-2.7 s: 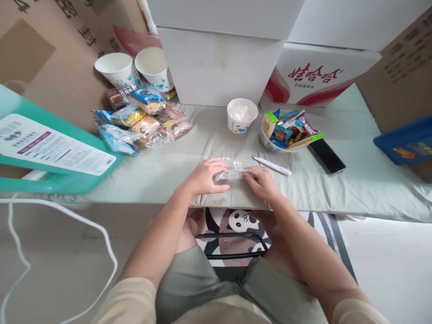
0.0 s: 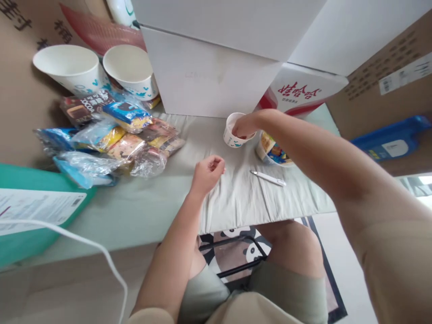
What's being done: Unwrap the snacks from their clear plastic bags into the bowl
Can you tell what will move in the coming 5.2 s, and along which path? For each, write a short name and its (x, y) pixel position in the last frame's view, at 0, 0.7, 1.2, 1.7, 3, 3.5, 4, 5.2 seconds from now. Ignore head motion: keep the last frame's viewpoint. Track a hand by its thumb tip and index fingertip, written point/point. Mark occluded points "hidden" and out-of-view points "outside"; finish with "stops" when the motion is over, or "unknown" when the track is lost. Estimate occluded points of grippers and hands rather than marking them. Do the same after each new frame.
white paper cup with blue print: (236, 131) (237, 128) (238, 124) (305, 112) hidden hidden hidden hidden
clear bowl full of snacks: (275, 151) (284, 144) (301, 139) (370, 150) (341, 104) (331, 107) stops
pink scalloped plastic bowl: (101, 31) (101, 31) (101, 31) (101, 31) (101, 31) (101, 31) hidden (186, 92)
white paper cup with blue print: (131, 72) (131, 72) (131, 72) (131, 72) (131, 72) (131, 72) hidden (250, 186)
left hand: (224, 163)/(223, 167) (232, 148)/(228, 132) (238, 138)/(233, 135) (305, 123)/(302, 119) (312, 122)/(313, 128) (260, 141)/(269, 147) (179, 168)/(191, 174) (171, 166)/(172, 171)

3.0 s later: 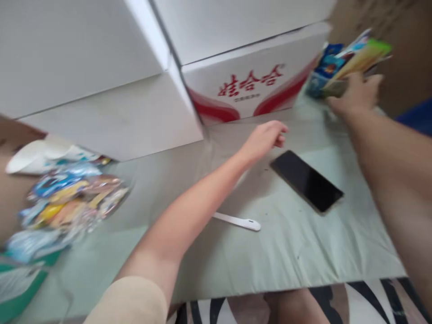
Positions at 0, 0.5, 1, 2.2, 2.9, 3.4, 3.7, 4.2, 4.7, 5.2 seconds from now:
clear bowl full of snacks: (341, 70) (314, 92) stops
pink scalloped plastic bowl: (27, 131) (27, 131) hidden (2, 194) (183, 173) (192, 177) (224, 172) (238, 174) stops
white paper cup with blue print: (62, 147) (62, 147) hidden outside (177, 233) (142, 243) (148, 213) (160, 202) stops
white utility knife: (236, 221) (236, 221) (236, 221) (236, 221) (236, 221) (236, 221) (236, 221) (236, 221) (236, 221) (222, 266)
yellow and pink snack packets: (114, 203) (114, 203) (114, 203) (114, 203) (114, 203) (114, 203) (114, 203) (114, 203) (118, 204) (117, 222)
clear plastic bag: (114, 203) (114, 203) (114, 203) (114, 203) (114, 203) (114, 203) (114, 203) (114, 203) (118, 204) (121, 222)
left hand: (281, 126)/(286, 134) (102, 230)/(113, 237) (54, 262)/(75, 263) (64, 252)/(72, 254) (165, 263)/(145, 244) (139, 267)/(116, 243) (152, 233)/(129, 220) (114, 228)/(107, 221) (104, 233)/(99, 220) (120, 254)/(127, 250)
right hand: (317, 96)/(333, 96) (227, 177)/(229, 172) unknown

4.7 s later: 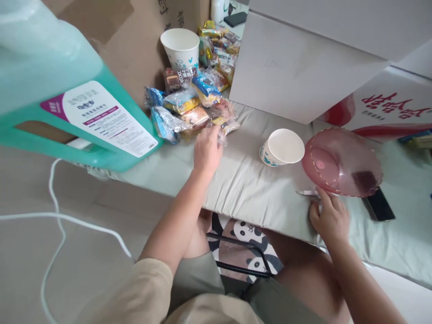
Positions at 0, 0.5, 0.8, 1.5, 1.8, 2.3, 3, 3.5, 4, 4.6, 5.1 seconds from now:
white utility knife: (308, 193) (313, 211) (298, 202) (298, 187) (314, 207) (299, 194) (315, 206) (367, 226) stops
yellow and pink snack packets: (228, 129) (233, 142) (256, 170) (275, 184) (282, 173) (289, 175) (277, 186) (283, 190) (286, 192) (288, 195) (283, 187)
clear plastic bag: (228, 129) (236, 144) (260, 173) (273, 183) (283, 174) (289, 175) (275, 182) (295, 194) (291, 196) (289, 195) (289, 188)
left hand: (217, 144)/(222, 131) (242, 165)/(246, 166) (265, 190)/(268, 191) (276, 190)/(267, 173) (287, 182)/(275, 165) (288, 184)/(279, 168) (275, 181)/(257, 178) (279, 192)/(277, 176) (274, 187)/(274, 177) (270, 167)/(263, 169) (251, 169)/(246, 166)
right hand: (314, 202)/(313, 189) (312, 213)/(309, 208) (294, 199)/(292, 197) (280, 189)/(283, 179) (316, 199)/(291, 199) (294, 190)/(278, 201) (306, 207)/(303, 206) (322, 205)/(331, 188) (309, 205)/(314, 194) (320, 198)/(318, 200) (346, 199)/(347, 202)

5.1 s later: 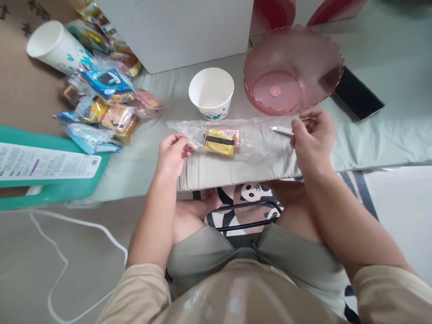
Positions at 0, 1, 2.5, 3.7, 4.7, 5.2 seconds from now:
yellow and pink snack packets: (222, 141) (220, 151) (227, 156) (275, 89) stops
clear plastic bag: (236, 139) (215, 150) (208, 145) (221, 153) (233, 149) (224, 162)
left hand: (191, 138)/(185, 138) (178, 143)/(174, 140) (175, 128)/(175, 134) (189, 157)/(181, 139) (191, 141)/(186, 141) (194, 143)/(188, 127)
right hand: (295, 119)/(299, 122) (234, 163)/(229, 160) (229, 164)/(229, 152) (265, 168)/(266, 172) (280, 140)/(283, 134) (252, 156)/(252, 143)

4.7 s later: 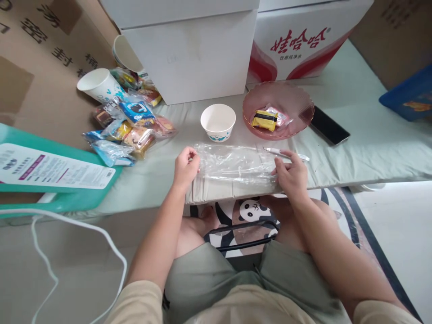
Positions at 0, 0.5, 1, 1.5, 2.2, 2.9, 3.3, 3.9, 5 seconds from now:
clear plastic bag: (236, 165) (227, 176) (222, 169) (231, 167) (228, 165) (229, 161) (232, 158) (238, 149) hidden
left hand: (200, 158)/(196, 157) (202, 159)/(198, 147) (210, 160)/(215, 157) (214, 154)/(216, 152) (213, 159)/(208, 157) (223, 155)/(220, 153) (216, 156)/(214, 153) (238, 158)/(231, 148) (226, 120)/(227, 115)
right hand: (274, 158)/(276, 154) (253, 171)/(252, 160) (225, 158)/(227, 159) (242, 155)/(236, 154) (247, 151)/(250, 138) (239, 157)/(240, 155) (250, 153)/(245, 148) (243, 160)/(250, 161) (244, 147)/(244, 152)

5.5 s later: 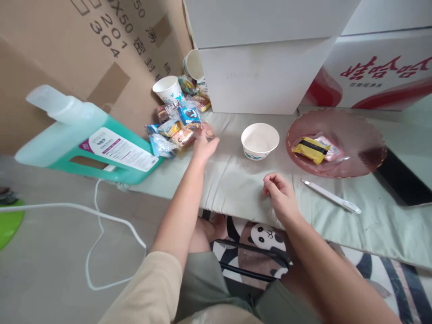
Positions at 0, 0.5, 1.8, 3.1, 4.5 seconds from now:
white utility knife: (331, 196) (331, 196) (331, 196) (310, 194) (253, 185)
pink snack in clear bag: (205, 132) (214, 153) (245, 178) (244, 178) hidden
left hand: (217, 142)/(210, 131) (218, 153)/(213, 153) (245, 201)/(239, 155) (246, 188)/(245, 172) unknown
right hand: (263, 179)/(264, 184) (261, 181)/(264, 185) (247, 194)/(241, 183) (315, 205)/(313, 202) (254, 194)/(254, 189)

